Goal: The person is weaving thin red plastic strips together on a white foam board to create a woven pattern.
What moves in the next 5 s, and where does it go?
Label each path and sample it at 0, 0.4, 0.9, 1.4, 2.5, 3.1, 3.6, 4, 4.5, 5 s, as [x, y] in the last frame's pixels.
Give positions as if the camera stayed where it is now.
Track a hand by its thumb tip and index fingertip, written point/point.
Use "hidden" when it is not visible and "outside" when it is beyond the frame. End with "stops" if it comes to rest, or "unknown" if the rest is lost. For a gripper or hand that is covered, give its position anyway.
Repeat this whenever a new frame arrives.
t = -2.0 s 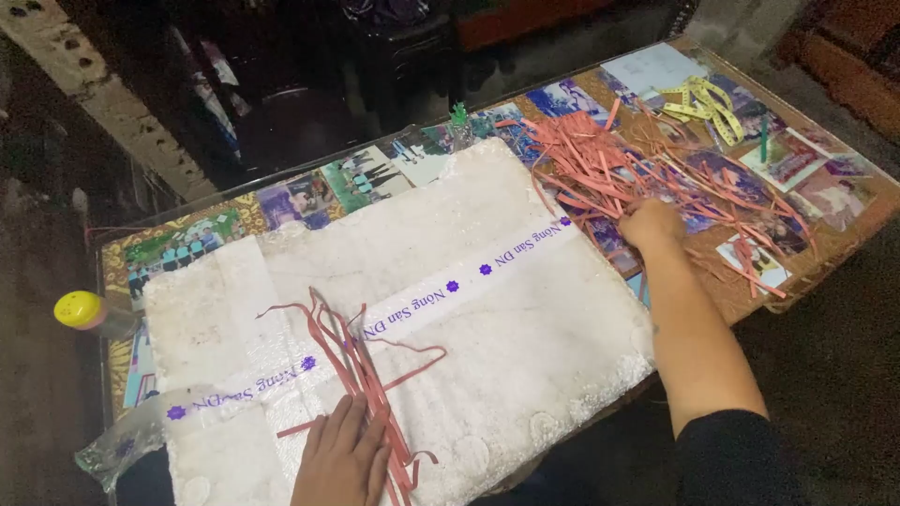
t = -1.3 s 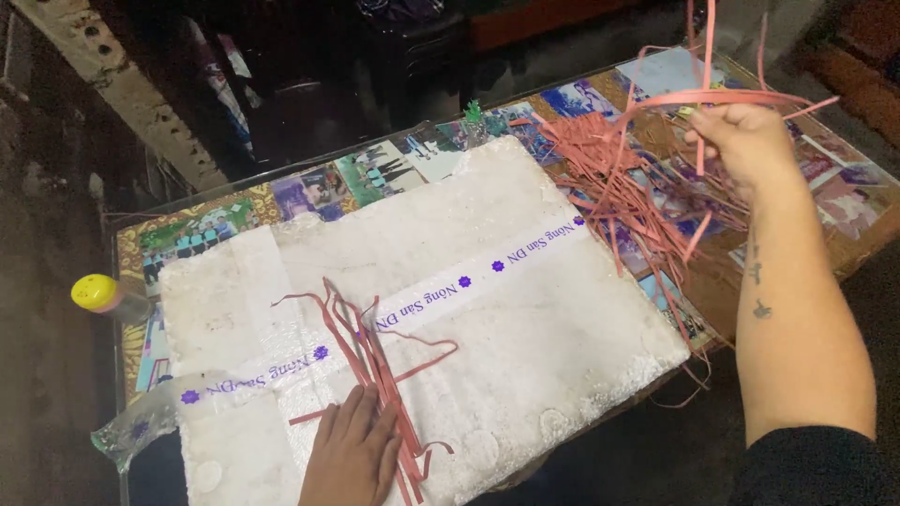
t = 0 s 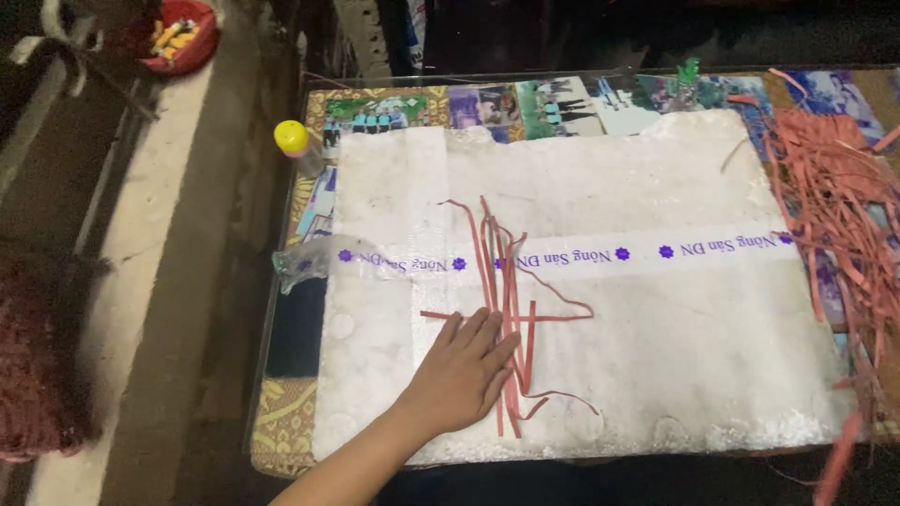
thin red plastic strip: hidden [628, 409] [606, 447] [591, 447] [584, 444] [580, 449] [596, 428] [591, 426] [532, 388] [531, 391]

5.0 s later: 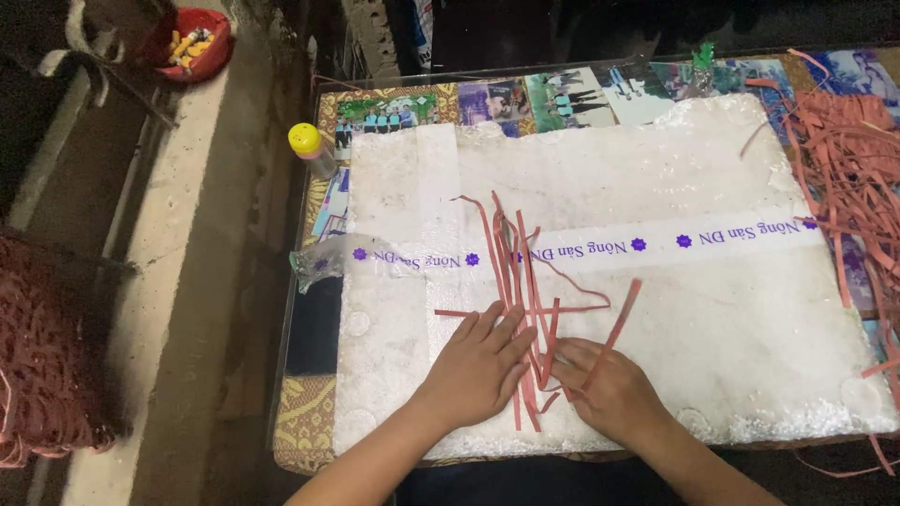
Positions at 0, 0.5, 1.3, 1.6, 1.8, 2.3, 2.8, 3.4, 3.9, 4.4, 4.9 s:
right hand: [568, 380]/[541, 361] [555, 367]/[538, 352] [553, 363]/[541, 360] [551, 365]/[537, 350] [547, 369]/[529, 345] [551, 381]/[531, 368] [554, 387]/[538, 380] [552, 396]/[532, 380] [735, 343]/[731, 327] [818, 239]/[824, 246] outside

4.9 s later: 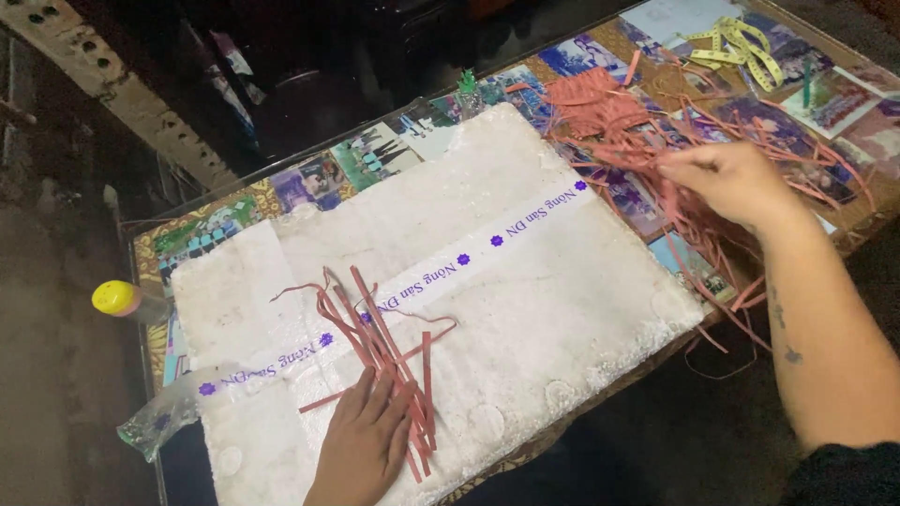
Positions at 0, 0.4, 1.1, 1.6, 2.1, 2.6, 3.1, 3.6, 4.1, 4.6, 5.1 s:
long tapered red plastic strip: hidden [717, 189] [730, 83] outside [565, 222] [590, 273] [581, 265] [584, 260] [571, 245] [579, 250] [576, 234]
right hand: [669, 165]/[676, 191] [705, 184]/[703, 183] [735, 87]/[729, 93] outside [600, 178]/[597, 180] [602, 267]/[600, 227] [413, 273]/[411, 265] [443, 258]/[448, 267] [429, 317]/[420, 317] [420, 316]/[422, 323] [401, 315]/[400, 325]

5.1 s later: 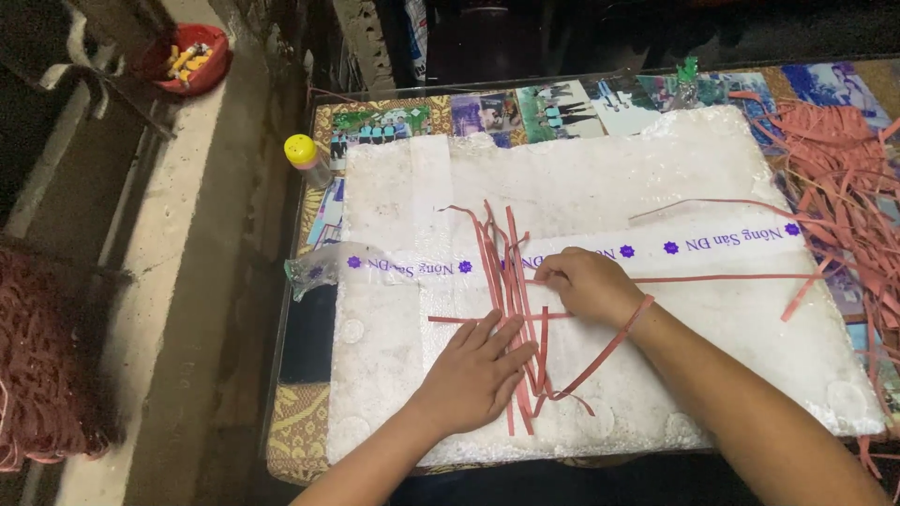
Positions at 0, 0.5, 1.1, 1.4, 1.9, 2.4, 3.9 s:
long tapered red plastic strip: [802, 277] [801, 286] [803, 263] [799, 267] [805, 266] [808, 246] [802, 240]

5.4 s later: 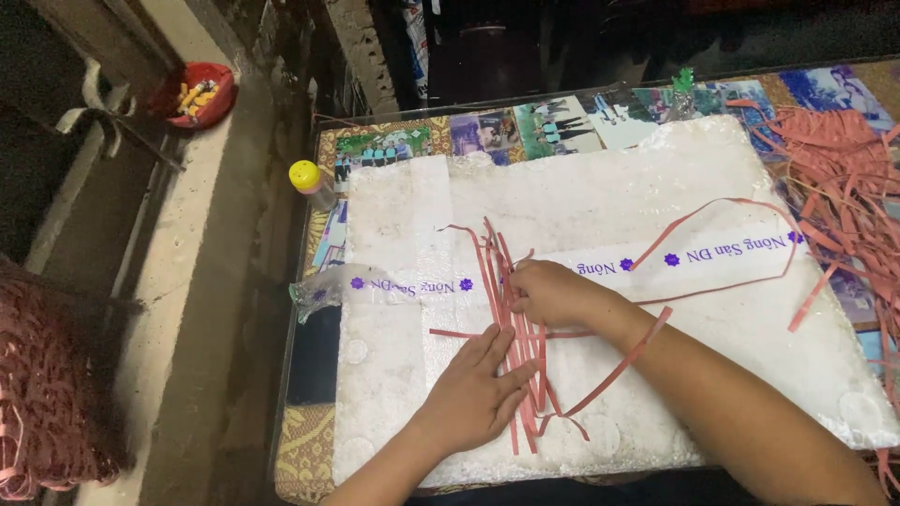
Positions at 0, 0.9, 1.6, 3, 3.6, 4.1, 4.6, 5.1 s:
long tapered red plastic strip: [783, 274] [781, 273] [782, 263] [766, 261] [758, 238] [750, 260] [753, 256] [743, 273]
right hand: [514, 305]/[529, 309] [527, 291]/[518, 284] [559, 303]/[554, 311] [558, 299]/[553, 307] [531, 298]/[530, 307] [527, 301]/[531, 309] [532, 301]/[529, 310] [534, 311]/[529, 319]

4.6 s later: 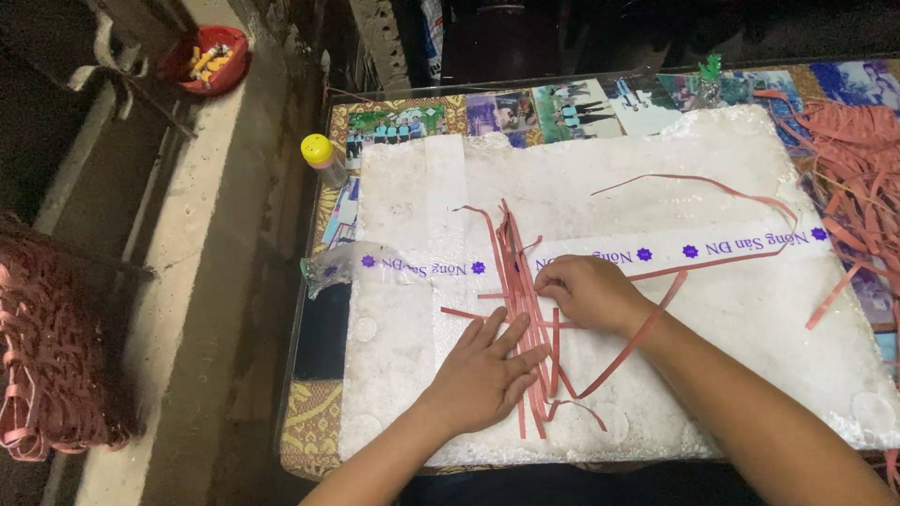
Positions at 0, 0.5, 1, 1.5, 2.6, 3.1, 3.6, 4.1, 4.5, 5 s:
long tapered red plastic strip: [782, 249] [769, 266] [773, 286] [758, 294] [754, 298] [747, 308] [746, 308] [750, 309] [748, 294] [742, 289]
left hand: [533, 376]/[547, 350] [532, 376]/[546, 349] [533, 377]/[547, 349] [534, 376]/[549, 347] [536, 376]/[549, 347] [534, 375]/[548, 348] [532, 373]/[549, 348] [532, 373]/[547, 347] [532, 374]/[546, 348] [497, 332]/[504, 318]
right hand: [546, 287]/[542, 296] [547, 297]/[541, 305] [577, 299]/[572, 307] [548, 297]/[543, 305] [560, 302]/[549, 315] [560, 320]/[549, 323] [562, 317]/[540, 316] [563, 317]/[542, 316] [548, 319]/[527, 316] [541, 318]/[538, 326]

